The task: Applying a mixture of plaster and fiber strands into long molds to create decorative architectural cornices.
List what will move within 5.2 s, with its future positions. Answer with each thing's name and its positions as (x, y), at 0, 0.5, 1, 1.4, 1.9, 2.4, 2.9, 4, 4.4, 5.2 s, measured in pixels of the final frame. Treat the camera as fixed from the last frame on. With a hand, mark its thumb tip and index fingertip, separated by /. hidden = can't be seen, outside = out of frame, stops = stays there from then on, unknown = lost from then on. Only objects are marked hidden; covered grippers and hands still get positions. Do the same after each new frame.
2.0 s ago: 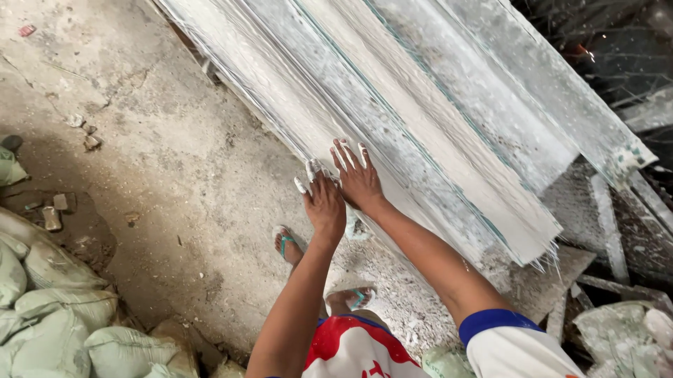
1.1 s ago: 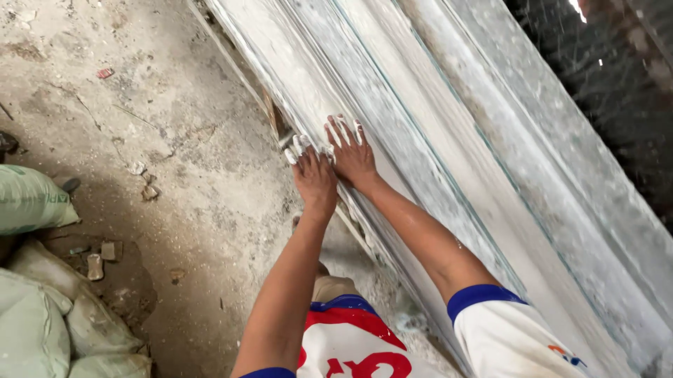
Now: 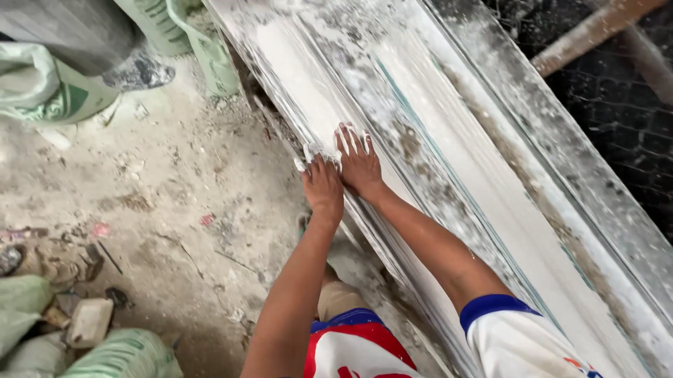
left hand: (333, 177)/(327, 161) (235, 74)/(233, 58) (194, 20)/(190, 2) (193, 56)/(194, 41) (213, 88)/(207, 66) (281, 227)/(280, 204) (351, 340)/(345, 314) outside outside outside
right hand: (336, 162)/(338, 130) (242, 61)/(243, 29) (241, 43)/(268, 28) (254, 61)/(282, 48) (283, 123)/(315, 112) (359, 248)/(382, 240) (447, 340)/(473, 324) outside outside outside

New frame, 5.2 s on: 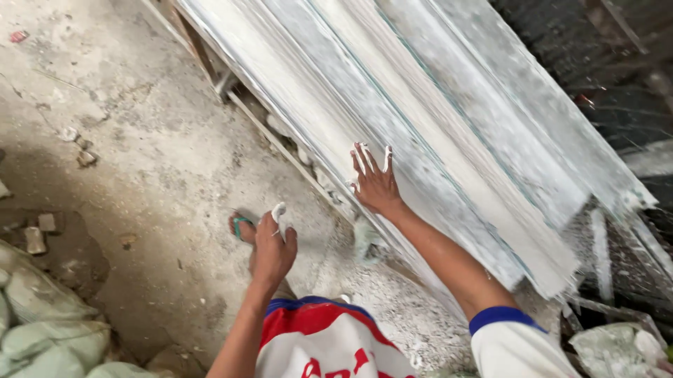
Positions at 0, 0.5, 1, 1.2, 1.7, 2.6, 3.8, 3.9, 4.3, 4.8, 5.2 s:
left hand: (289, 229)/(278, 211) (215, 174)/(202, 153) (144, 91)/(134, 76) (70, 34)/(57, 14) outside outside outside outside outside (288, 26)/(298, 41) (326, 67)/(329, 80)
right hand: (351, 184)/(354, 151) (301, 114)/(301, 82) outside outside outside outside outside outside outside (229, 5)/(256, 20) (268, 43)/(295, 54)

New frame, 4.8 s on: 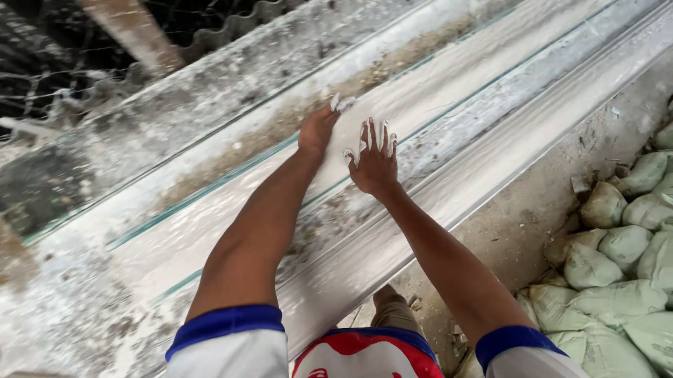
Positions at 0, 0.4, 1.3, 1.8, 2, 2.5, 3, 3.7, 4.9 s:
left hand: (325, 110)/(333, 104) (368, 69)/(376, 70) outside outside outside outside outside outside outside
right hand: (349, 154)/(369, 122) (394, 110)/(412, 76) outside outside outside outside outside outside outside

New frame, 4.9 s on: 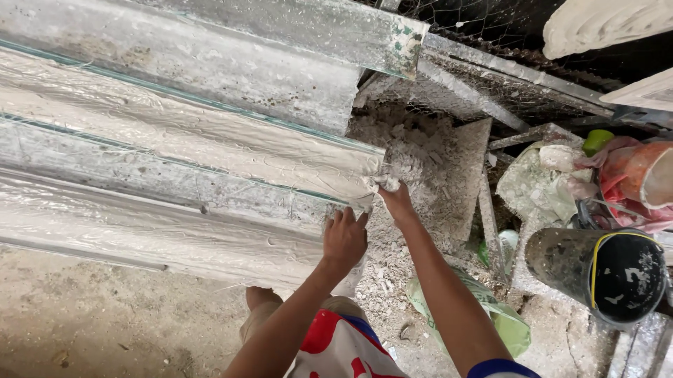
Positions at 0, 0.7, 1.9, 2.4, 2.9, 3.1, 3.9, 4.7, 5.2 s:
left hand: (362, 228)/(366, 212) (334, 206)/(322, 193) (78, 134)/(59, 119) outside outside outside outside outside outside
right hand: (374, 185)/(382, 178) (357, 191)/(344, 159) (55, 113)/(27, 83) outside outside outside outside outside (37, 107)/(38, 70)

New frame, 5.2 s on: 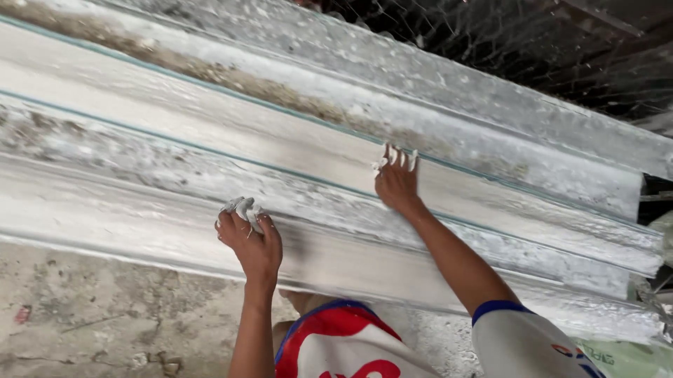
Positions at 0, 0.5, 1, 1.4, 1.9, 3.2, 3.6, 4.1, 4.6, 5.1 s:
left hand: (264, 216)/(252, 199) (390, 272)/(382, 258) (519, 282)/(512, 267) (561, 308)/(555, 296) (527, 361)/(516, 353) outside/(204, 370) (80, 343)/(47, 331) outside outside (96, 195)/(100, 172)
right hand: (379, 176)/(388, 147) (496, 183)/(506, 160) (579, 224)/(580, 210) (622, 254)/(627, 242) (536, 235)/(536, 217) (241, 140)/(219, 102) (52, 122)/(17, 76) outside (159, 84)/(178, 106) (317, 157)/(332, 153)

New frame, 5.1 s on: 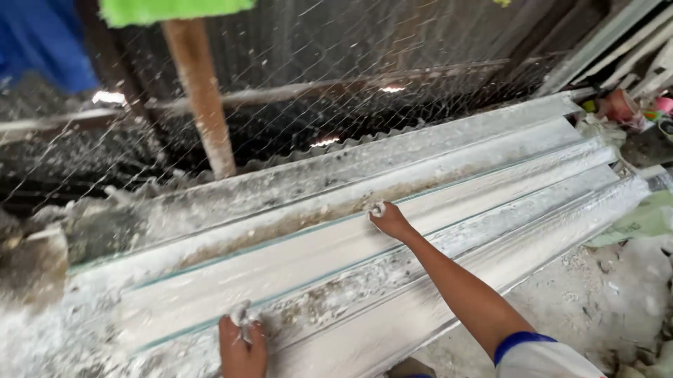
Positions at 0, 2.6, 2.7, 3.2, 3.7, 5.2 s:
yellow fiber strands: hidden hidden hidden outside (392, 231) hidden
left hand: (252, 325)/(244, 307) (353, 336)/(343, 319) (354, 334)/(344, 319) (363, 334)/(355, 319) (392, 320)/(374, 309) outside
right hand: (367, 216)/(374, 208) outside outside outside/(488, 2) (383, 240)/(384, 235) (106, 267)/(103, 263)

